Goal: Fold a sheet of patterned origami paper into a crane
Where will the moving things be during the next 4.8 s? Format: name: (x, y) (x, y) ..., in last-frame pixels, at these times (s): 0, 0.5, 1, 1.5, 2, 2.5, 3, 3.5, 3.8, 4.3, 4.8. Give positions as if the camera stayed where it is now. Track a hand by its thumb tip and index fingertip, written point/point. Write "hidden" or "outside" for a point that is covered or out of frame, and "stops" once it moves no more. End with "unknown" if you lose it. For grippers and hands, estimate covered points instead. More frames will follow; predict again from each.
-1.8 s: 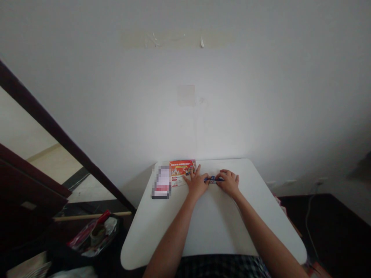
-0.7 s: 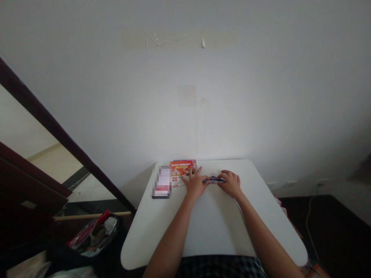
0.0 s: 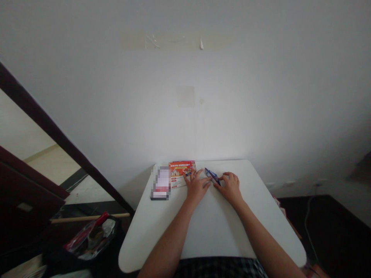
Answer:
left hand: (209, 184)/(211, 178) (212, 184)/(211, 176) (211, 186)/(211, 178) (211, 184)/(210, 178) (210, 183)/(210, 179) (209, 183)/(209, 179) (209, 183)/(208, 180) (209, 183)/(208, 180) (207, 183)/(206, 182) (206, 182)/(205, 183) (208, 183)/(208, 178)
right hand: (216, 183)/(219, 180) (217, 182)/(216, 176) (217, 184)/(214, 181) (217, 185)/(213, 180) (214, 184)/(212, 181) (214, 181)/(216, 182) stops

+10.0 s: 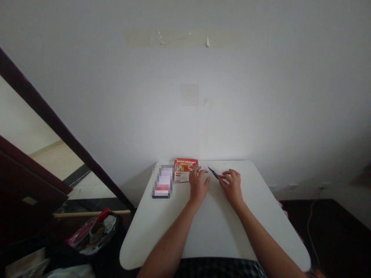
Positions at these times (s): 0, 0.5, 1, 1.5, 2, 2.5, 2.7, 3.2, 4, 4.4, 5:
left hand: (208, 178)/(208, 172) (213, 180)/(214, 176) (214, 181)/(214, 178) (212, 180)/(212, 176) (212, 180)/(213, 178) (212, 180)/(213, 179) (210, 179)/(211, 177) (211, 179)/(210, 174) (215, 180)/(217, 178) stops

